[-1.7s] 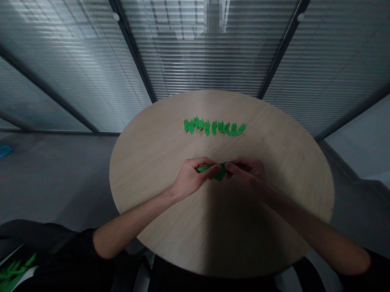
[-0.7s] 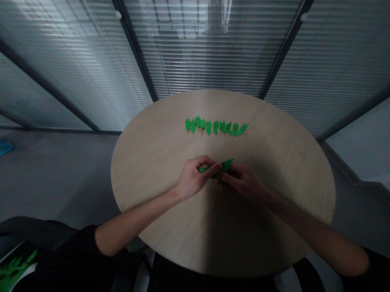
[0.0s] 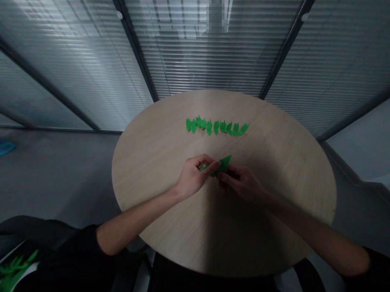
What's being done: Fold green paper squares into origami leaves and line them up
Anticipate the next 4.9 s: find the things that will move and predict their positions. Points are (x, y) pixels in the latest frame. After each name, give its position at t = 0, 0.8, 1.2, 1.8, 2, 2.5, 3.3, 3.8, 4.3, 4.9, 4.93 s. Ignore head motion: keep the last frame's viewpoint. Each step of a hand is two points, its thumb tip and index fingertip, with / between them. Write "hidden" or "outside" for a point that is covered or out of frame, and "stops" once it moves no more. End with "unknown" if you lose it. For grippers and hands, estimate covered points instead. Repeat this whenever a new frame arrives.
green origami paper: (222, 165) (223, 167) (223, 174) (226, 171) (225, 170) (222, 175) (219, 176) (222, 171) (219, 171) (213, 165) (211, 163)
left hand: (220, 163)/(215, 171) (225, 170)/(219, 172) (226, 171)/(220, 172) (221, 161)/(211, 171) (216, 154)/(212, 169) (225, 168)/(218, 173) (222, 166)/(218, 171) (219, 163)/(217, 168) (220, 163)/(217, 168) (212, 152)/(207, 159) (210, 150)/(205, 157)
right hand: (215, 175)/(217, 179) (225, 164)/(228, 171) (223, 171)/(226, 177) (227, 167)/(234, 174) (227, 166)/(233, 174) (222, 171)/(226, 176) (218, 174)/(219, 179) (217, 179)/(219, 180) (218, 173)/(218, 171) (224, 167)/(227, 172) (224, 166)/(227, 172)

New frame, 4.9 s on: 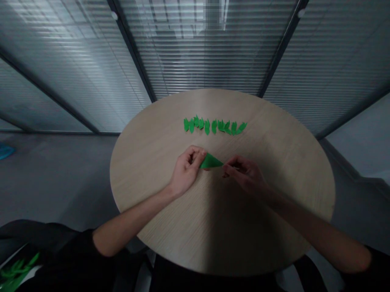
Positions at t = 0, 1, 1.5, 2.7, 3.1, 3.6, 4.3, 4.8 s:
green origami paper: (210, 162) (217, 163) (217, 166) (227, 164) (226, 166) (226, 167) (227, 168) (227, 171)
left hand: (208, 149)/(204, 156) (213, 166)/(217, 168) (214, 168)/(214, 172) (220, 167)/(220, 172) (221, 169)/(222, 171) (221, 167)/(222, 172) (223, 169)/(221, 174) (224, 170)/(221, 175)

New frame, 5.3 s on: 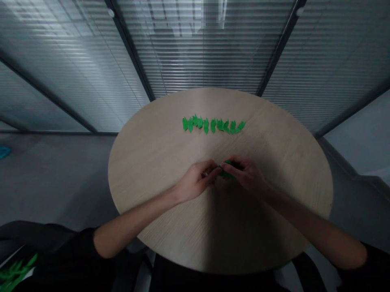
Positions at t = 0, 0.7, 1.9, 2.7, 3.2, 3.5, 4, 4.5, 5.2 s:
green origami paper: (224, 171) (222, 170) (215, 159) (219, 165) (225, 173) (225, 166) (224, 165) (222, 163) (220, 162)
left hand: (221, 169)/(217, 177) (219, 165)/(216, 177) (210, 156)/(209, 169) (214, 162)/(212, 174) (220, 169)/(216, 181) (217, 163)/(212, 173) (214, 160)/(211, 171) (218, 167)/(215, 157) (222, 172)/(217, 167)
right hand: (220, 165)/(222, 170) (219, 166)/(221, 171) (222, 162)/(222, 172) (224, 162)/(226, 173) (223, 163)/(226, 171) (225, 157)/(226, 164) (225, 156)/(226, 162) (226, 156)/(225, 158) (225, 159)/(224, 161)

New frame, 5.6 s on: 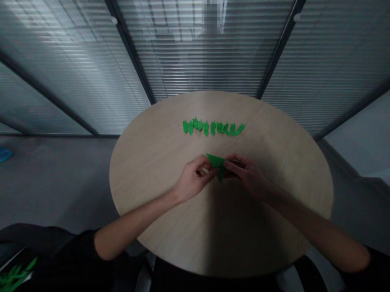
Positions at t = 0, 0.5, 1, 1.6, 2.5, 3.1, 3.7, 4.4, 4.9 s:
green origami paper: (218, 165) (217, 168) (216, 167) (218, 166) (218, 166) (218, 169) (218, 169) (216, 175) (219, 176)
left hand: (219, 170)/(215, 169) (217, 166)/(218, 167) (220, 168)/(217, 165) (220, 167)/(215, 172) (223, 167)/(218, 178) (220, 164)/(219, 175) (222, 169)/(217, 177) stops
right hand: (223, 163)/(224, 164) (223, 165)/(224, 163) (225, 162)/(221, 162) (224, 161)/(223, 168) (223, 161)/(223, 169) (223, 161)/(224, 171) (222, 162)/(223, 171) (221, 164)/(221, 174) (220, 165)/(222, 174)

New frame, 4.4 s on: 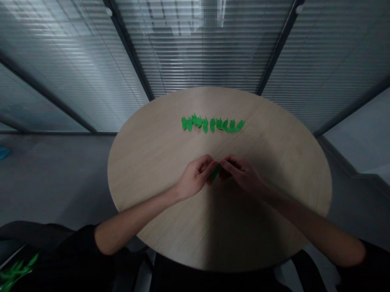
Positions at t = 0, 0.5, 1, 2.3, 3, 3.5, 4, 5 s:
green origami paper: (215, 172) (218, 173) (221, 180) (216, 177) (217, 178) (215, 175) (212, 170) (216, 171)
left hand: (220, 162)/(213, 172) (221, 164)/(214, 175) (221, 167)/(216, 177) (220, 162)/(213, 175) (218, 163)/(212, 178) (216, 160)/(210, 176) (212, 155)/(207, 172) (215, 158)/(212, 172)
right hand: (220, 161)/(220, 170) (219, 162)/(221, 171) (219, 165)/(222, 176) (214, 174)/(213, 183) (214, 172)/(218, 180) (214, 174)/(221, 184) (214, 174)/(223, 185) (217, 166)/(219, 177)

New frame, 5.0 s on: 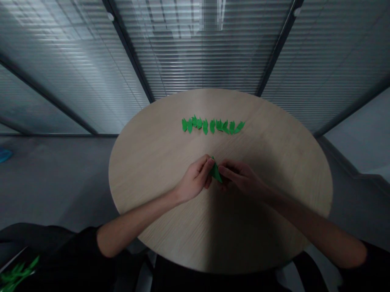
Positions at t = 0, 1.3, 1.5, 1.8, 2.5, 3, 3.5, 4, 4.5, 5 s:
green origami paper: (216, 172) (219, 183) (217, 179) (218, 170) (221, 164) (220, 164) (219, 165) (220, 164) (219, 160) (217, 161)
left hand: (215, 159)/(212, 173) (227, 200)/(226, 177) (219, 183)/(221, 180) (214, 166)/(215, 167) (211, 165)/(216, 159) (217, 169)/(218, 164) (216, 165)/(215, 164) (218, 169)/(218, 166) (215, 166)/(216, 160) (209, 165)/(213, 157)
right hand: (217, 168)/(219, 178) (224, 158)/(227, 158) (224, 158)/(227, 159) (222, 160)/(227, 152) (224, 162)/(221, 155) (219, 168)/(219, 159) (218, 174)/(218, 161) (223, 168)/(222, 162) (221, 165)/(223, 161) (221, 165)/(222, 162)

